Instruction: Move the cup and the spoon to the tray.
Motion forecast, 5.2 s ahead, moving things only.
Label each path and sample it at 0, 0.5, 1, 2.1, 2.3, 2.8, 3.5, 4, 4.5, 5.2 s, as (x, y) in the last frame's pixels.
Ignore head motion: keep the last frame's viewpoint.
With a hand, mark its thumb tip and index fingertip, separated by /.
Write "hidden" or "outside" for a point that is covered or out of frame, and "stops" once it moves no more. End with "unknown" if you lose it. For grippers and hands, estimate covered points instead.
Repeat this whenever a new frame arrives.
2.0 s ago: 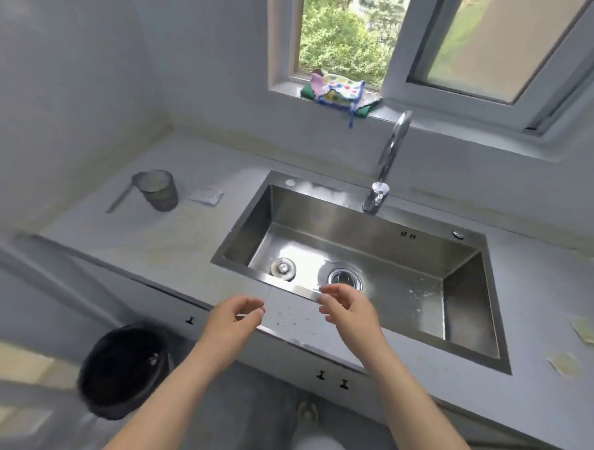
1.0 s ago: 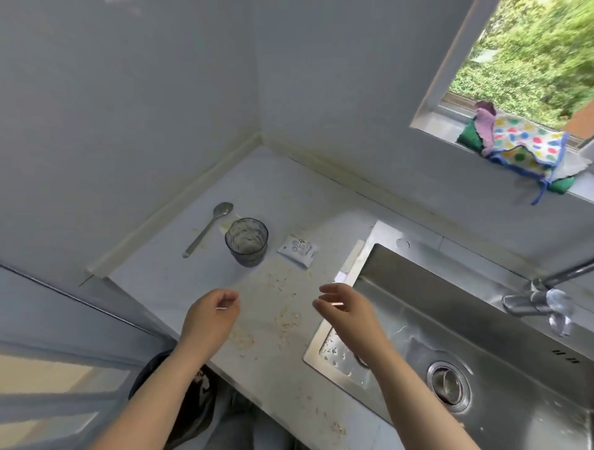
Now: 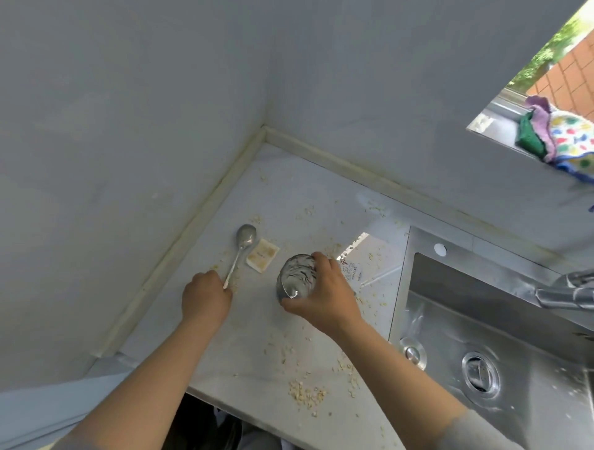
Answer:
textured gray glass cup: (298, 277) (391, 328) outside outside outside outside outside outside outside outside
metal spoon: (238, 255) (278, 270) (521, 401) outside outside outside outside outside stops
left hand: (227, 285)/(217, 285) (278, 292)/(279, 291) (511, 437)/(519, 435) outside outside outside outside outside outside outside
right hand: (283, 298)/(311, 249) (375, 351)/(414, 302) outside outside outside outside outside outside outside outside

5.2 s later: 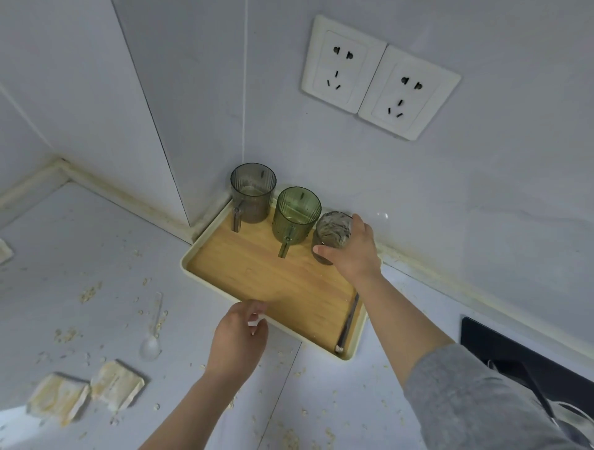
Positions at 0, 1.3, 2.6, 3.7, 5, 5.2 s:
clear plastic spoon: (153, 332) (153, 332) (154, 323) hidden (332, 321) (334, 318)
left hand: (257, 316)/(266, 304) outside (152, 338)/(133, 338) (202, 419)/(207, 436) (341, 301)/(341, 306) (343, 297)/(341, 299)
right hand: (314, 246)/(352, 214) outside (241, 385)/(228, 383) outside/(290, 440) (426, 360)/(428, 369) (421, 363)/(420, 366)

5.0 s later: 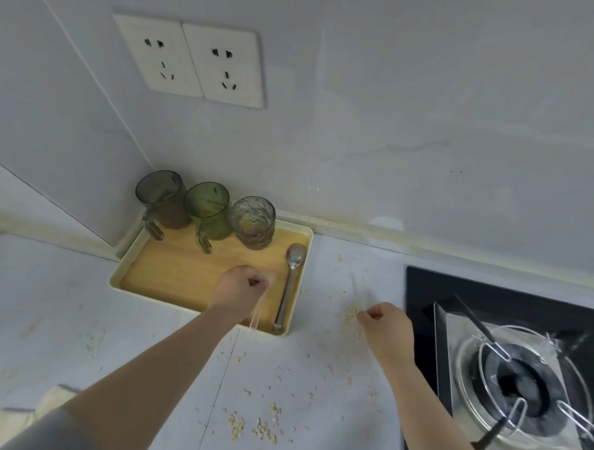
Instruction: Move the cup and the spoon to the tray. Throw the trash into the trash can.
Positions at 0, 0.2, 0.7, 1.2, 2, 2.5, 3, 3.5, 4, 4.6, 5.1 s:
clear plastic spoon: (261, 302) (268, 298) (271, 292) stops
clear plastic spoon: (355, 292) (346, 304) (284, 300) (276, 293) stops
stained tea bag: outside outside outside outside outside outside outside outside outside (3, 436) outside
stained tea bag: (58, 399) (58, 399) (58, 399) (58, 399) (58, 399) (58, 399) (58, 399) (54, 407) (47, 411) (48, 385) outside
stained tea bag: (14, 422) (14, 422) (14, 422) (14, 422) (14, 422) (14, 422) (14, 422) (14, 422) (14, 422) (20, 415) outside
left hand: (266, 280)/(266, 285) (271, 276)/(271, 279) (238, 294)/(244, 290) (208, 318)/(210, 321) (120, 405)/(125, 400) outside outside outside outside outside outside
right hand: (364, 316)/(366, 325) (354, 320)/(352, 323) (287, 313)/(282, 310) (279, 300)/(274, 298) (223, 349)/(220, 345) outside (59, 429)/(61, 422) (52, 417)/(66, 387) (56, 416)/(58, 417) (50, 395)/(58, 388) outside

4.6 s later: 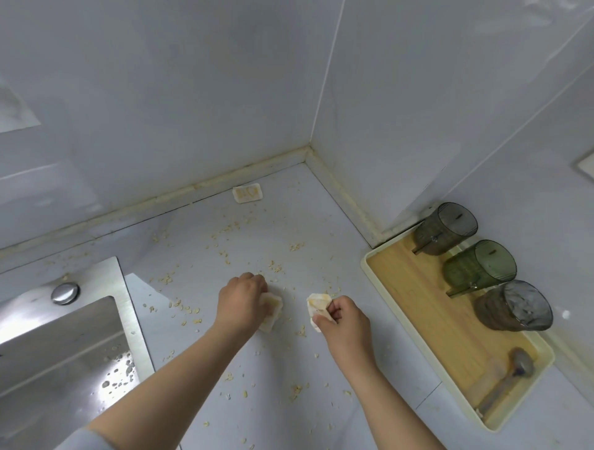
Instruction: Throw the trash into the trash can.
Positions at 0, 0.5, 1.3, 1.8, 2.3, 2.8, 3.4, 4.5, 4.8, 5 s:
stained tea bag: (269, 313) (232, 291) (198, 259) (198, 258) (197, 258) (197, 258) (189, 278) hidden hidden hidden
stained tea bag: (319, 308) (286, 250) (242, 194) (246, 194) (243, 194) (243, 196) (241, 241) outside hidden hidden
stained tea bag: (271, 302) (233, 292) (200, 260) (199, 259) (199, 260) (199, 259) (191, 278) outside hidden hidden
stained tea bag: (247, 193) (247, 193) (247, 193) (255, 187) (251, 189) (246, 194) (245, 239) outside hidden hidden
left hand: (262, 298)/(262, 288) (228, 281)/(222, 281) (192, 254)/(187, 254) (192, 252)/(187, 253) (192, 251)/(187, 252) (192, 252)/(187, 253) (187, 269)/(190, 266) outside unknown
right hand: (316, 315)/(327, 317) (286, 255)/(293, 250) (249, 193)/(249, 196) (249, 190)/(260, 182) (249, 193)/(251, 191) (249, 190)/(250, 188) (245, 240)/(244, 239) outside unknown

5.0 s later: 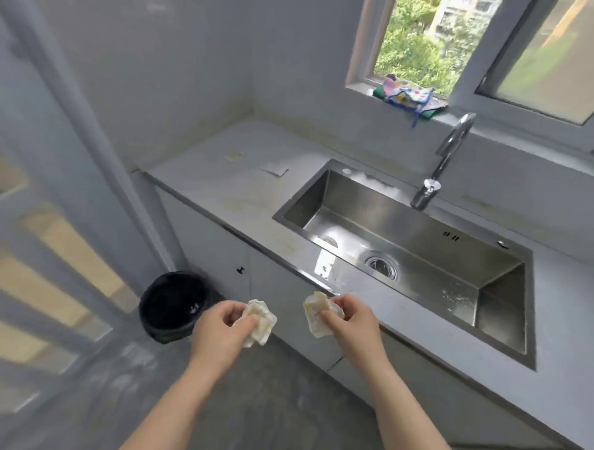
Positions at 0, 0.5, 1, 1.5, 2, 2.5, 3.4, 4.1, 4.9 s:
stained tea bag: (259, 323) (129, 271) (116, 206) (97, 205) (99, 215) (125, 231) (103, 208) hidden hidden
stained tea bag: (320, 314) (204, 267) (174, 214) (143, 221) (126, 224) hidden hidden hidden hidden
stained tea bag: (259, 323) (129, 271) (116, 206) (97, 205) (99, 215) (125, 231) (103, 208) hidden hidden
stained tea bag: (320, 314) (203, 266) (173, 213) (143, 221) (126, 224) hidden hidden hidden hidden
stained tea bag: (234, 155) (234, 155) (234, 155) (234, 155) (234, 155) (234, 155) (234, 155) (234, 155) (240, 168)
left hand: (256, 318)/(256, 316) (141, 271)/(138, 271) (119, 213)/(116, 209) (101, 210)/(99, 206) (102, 218)/(102, 215) (120, 232)/(123, 231) (121, 178)/(124, 177) (219, 152)/(219, 150) (239, 158)/(231, 153)
right hand: (324, 313)/(324, 312) (206, 264)/(209, 267) (173, 207)/(178, 211) (151, 221)/(146, 217) (139, 229)/(144, 228) (148, 233)/(153, 232) (158, 188)/(161, 186) (277, 160)/(280, 159) (277, 168)/(279, 166)

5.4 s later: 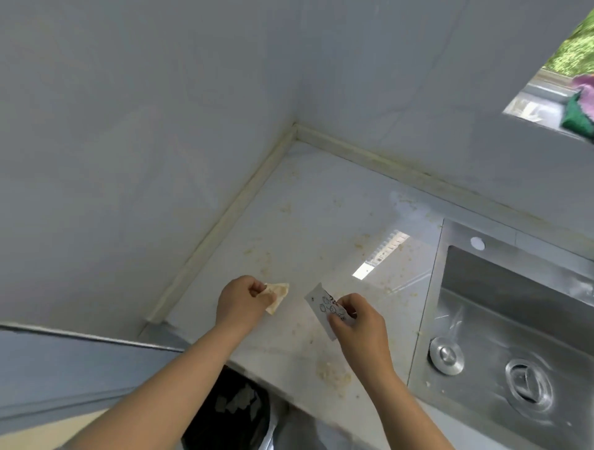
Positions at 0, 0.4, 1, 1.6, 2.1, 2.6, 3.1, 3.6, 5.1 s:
stained tea bag: (275, 296) (196, 391) (164, 445) (202, 441) (212, 409) (212, 409) hidden hidden hidden
white printed packet: (326, 309) (226, 446) outside (201, 386) (201, 386) (201, 386) (201, 386) (201, 386) (196, 386)
trash can with black liner: (230, 413) (230, 413) (230, 413) (230, 413) (230, 413) (230, 413) (230, 413) (242, 414) (256, 411)
left hand: (272, 292)/(265, 291) (155, 428)/(145, 427) outside outside outside (170, 421)/(170, 418) (183, 408)/(181, 400) (177, 408)/(174, 403) (195, 402)/(195, 398)
right hand: (333, 315)/(334, 312) outside/(232, 447) outside/(214, 444) outside outside/(218, 444) (208, 409)/(208, 403) (189, 427)/(188, 424) (186, 423)/(186, 408) (200, 415)/(198, 406)

